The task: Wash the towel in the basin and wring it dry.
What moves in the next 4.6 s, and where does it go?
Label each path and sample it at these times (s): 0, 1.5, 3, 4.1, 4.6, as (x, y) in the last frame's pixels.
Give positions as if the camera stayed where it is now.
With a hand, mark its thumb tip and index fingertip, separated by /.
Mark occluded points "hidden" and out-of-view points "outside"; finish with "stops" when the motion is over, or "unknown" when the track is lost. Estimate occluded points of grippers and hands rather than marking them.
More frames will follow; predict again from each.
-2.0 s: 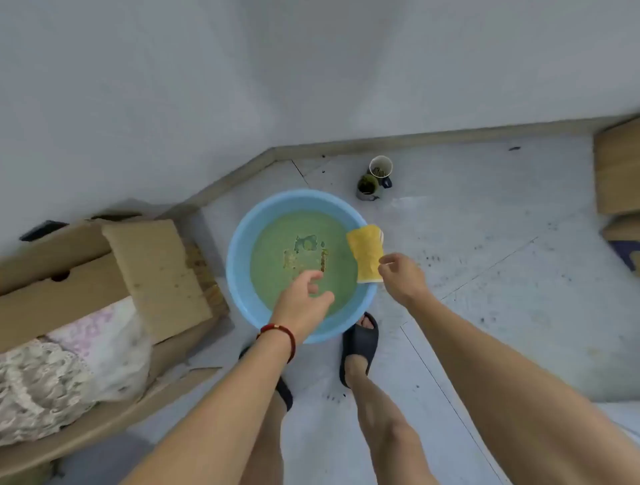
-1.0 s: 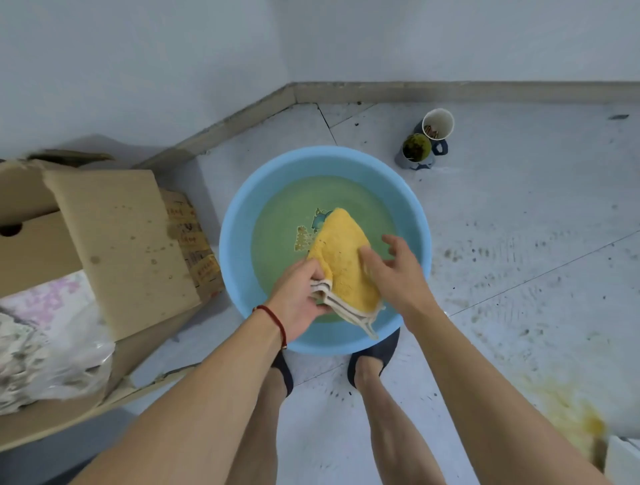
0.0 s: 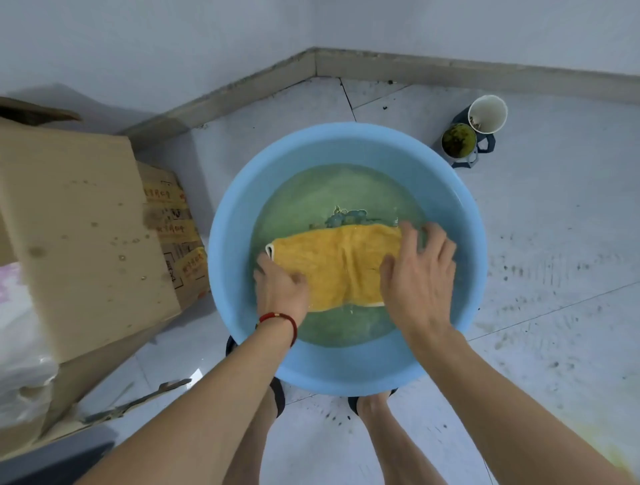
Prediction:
yellow towel with white trim: (340, 266) (339, 260) (335, 265) (349, 290) (395, 315)
left hand: (292, 268)/(268, 253) (325, 234)/(314, 241) (323, 297)/(313, 262) (314, 295)/(309, 287) (329, 270)/(363, 266)
right hand: (398, 260)/(406, 229) (351, 224)/(367, 225) (370, 282)/(368, 245) (352, 318)/(353, 309) (405, 253)/(337, 305)

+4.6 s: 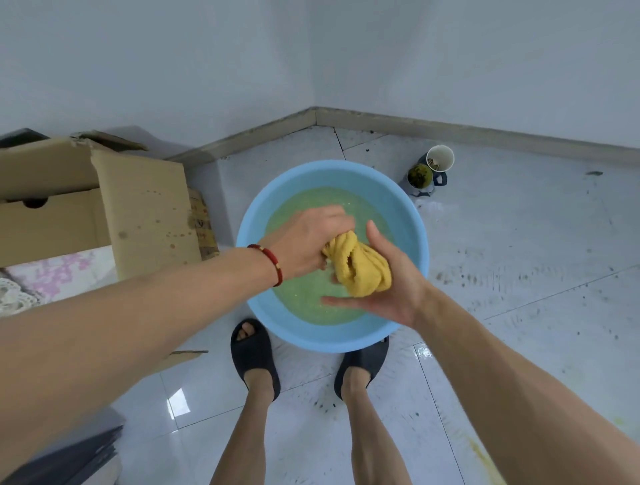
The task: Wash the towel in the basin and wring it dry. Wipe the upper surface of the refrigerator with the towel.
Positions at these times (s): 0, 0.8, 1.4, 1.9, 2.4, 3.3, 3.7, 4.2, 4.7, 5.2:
yellow towel with white trim: (357, 265) (331, 267) (341, 275) (344, 277) (364, 267) hidden hidden hidden hidden hidden
left hand: (321, 244)/(341, 240) (309, 267)/(312, 265) (319, 241)/(328, 247) (325, 281)/(328, 283) (366, 298)/(355, 276) unknown
right hand: (360, 226)/(325, 254) (328, 290)/(334, 277) (315, 296)/(314, 282) (357, 268)/(347, 251) (367, 291)/(378, 245) unknown

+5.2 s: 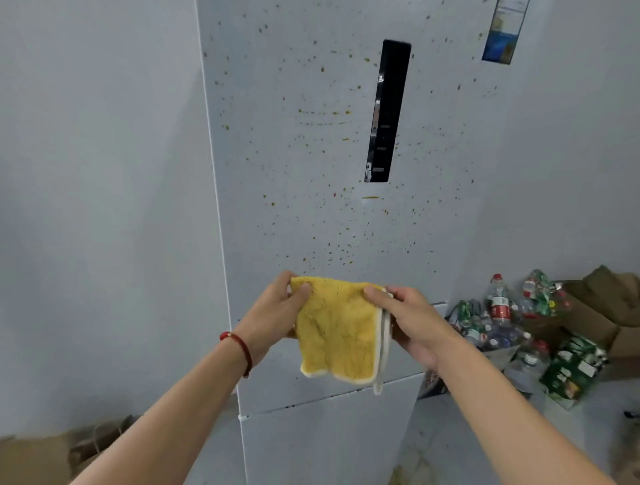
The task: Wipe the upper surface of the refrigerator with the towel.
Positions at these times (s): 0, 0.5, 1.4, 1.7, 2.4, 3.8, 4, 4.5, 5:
yellow towel with white trim: (340, 330) (415, 216) outside outside outside outside outside (511, 72) (280, 4)
left hand: (308, 283)/(308, 293) (348, 156)/(345, 145) outside outside outside outside outside (295, 1)/outside (186, 28)/outside
right hand: (366, 286)/(357, 298) (462, 181)/(419, 180) outside outside outside outside (348, 19)/outside (503, 44)/(533, 44) (235, 28)/outside

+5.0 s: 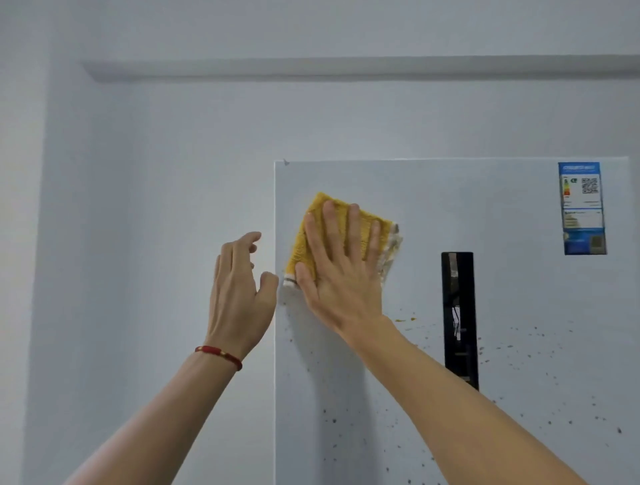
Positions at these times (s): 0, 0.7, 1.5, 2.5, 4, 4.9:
yellow towel with white trim: (341, 241) (386, 263) (373, 298) (435, 333) (407, 329) (299, 373)
left hand: (263, 273)/(261, 238) (242, 296)/(246, 268) (251, 318)/(246, 284) (353, 338)/(368, 308) (340, 340)/(353, 308) (246, 383)/(243, 352)
right hand: (304, 262)/(318, 215) (349, 261)/(379, 223) (338, 306)/(362, 266) (411, 354)/(412, 308) (387, 355)/(380, 308) (270, 403)/(265, 360)

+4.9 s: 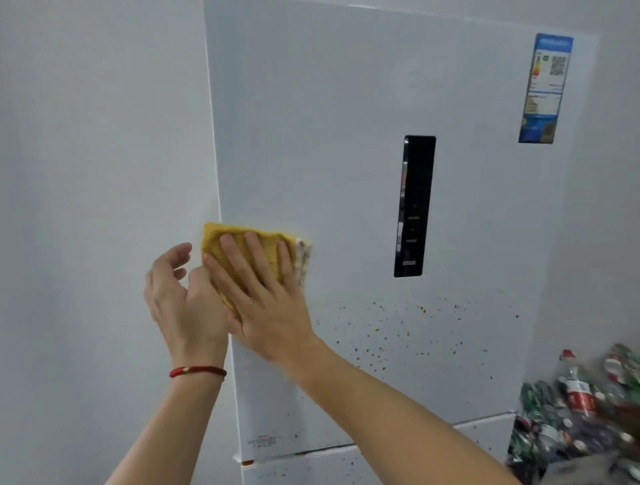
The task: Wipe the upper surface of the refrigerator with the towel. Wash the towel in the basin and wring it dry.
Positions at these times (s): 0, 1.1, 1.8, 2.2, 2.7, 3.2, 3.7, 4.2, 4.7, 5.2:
yellow towel with white trim: (255, 265) (538, 450) hidden hidden hidden hidden hidden hidden hidden hidden
left hand: (196, 273)/(189, 244) (396, 472)/(382, 426) unknown
right hand: (226, 295)/(216, 253) (543, 434)/(524, 438) unknown

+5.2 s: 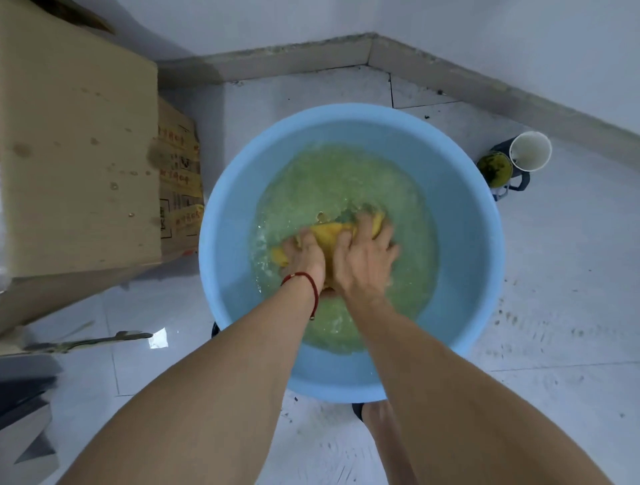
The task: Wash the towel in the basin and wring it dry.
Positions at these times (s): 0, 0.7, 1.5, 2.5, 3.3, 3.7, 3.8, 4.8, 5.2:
yellow towel with white trim: (330, 245) (343, 249) (370, 273) (353, 290) (352, 295) (367, 351) (372, 349) (350, 319) (454, 402)
left hand: (293, 222)/(289, 234) (338, 218)/(341, 229) (388, 315)/(392, 264) (325, 311)/(325, 303) (323, 296)/(326, 296) (339, 300)/(344, 313) (342, 291)/(353, 302) (323, 360)/(334, 350) outside/(466, 403)
right hand: (350, 230)/(361, 215) (364, 233)/(368, 204) (410, 310)/(368, 257) (342, 324)/(346, 275) (347, 311)/(352, 296) (352, 368)/(353, 363) (375, 365)/(357, 360) (371, 305)/(349, 275) (429, 481)/(446, 377)

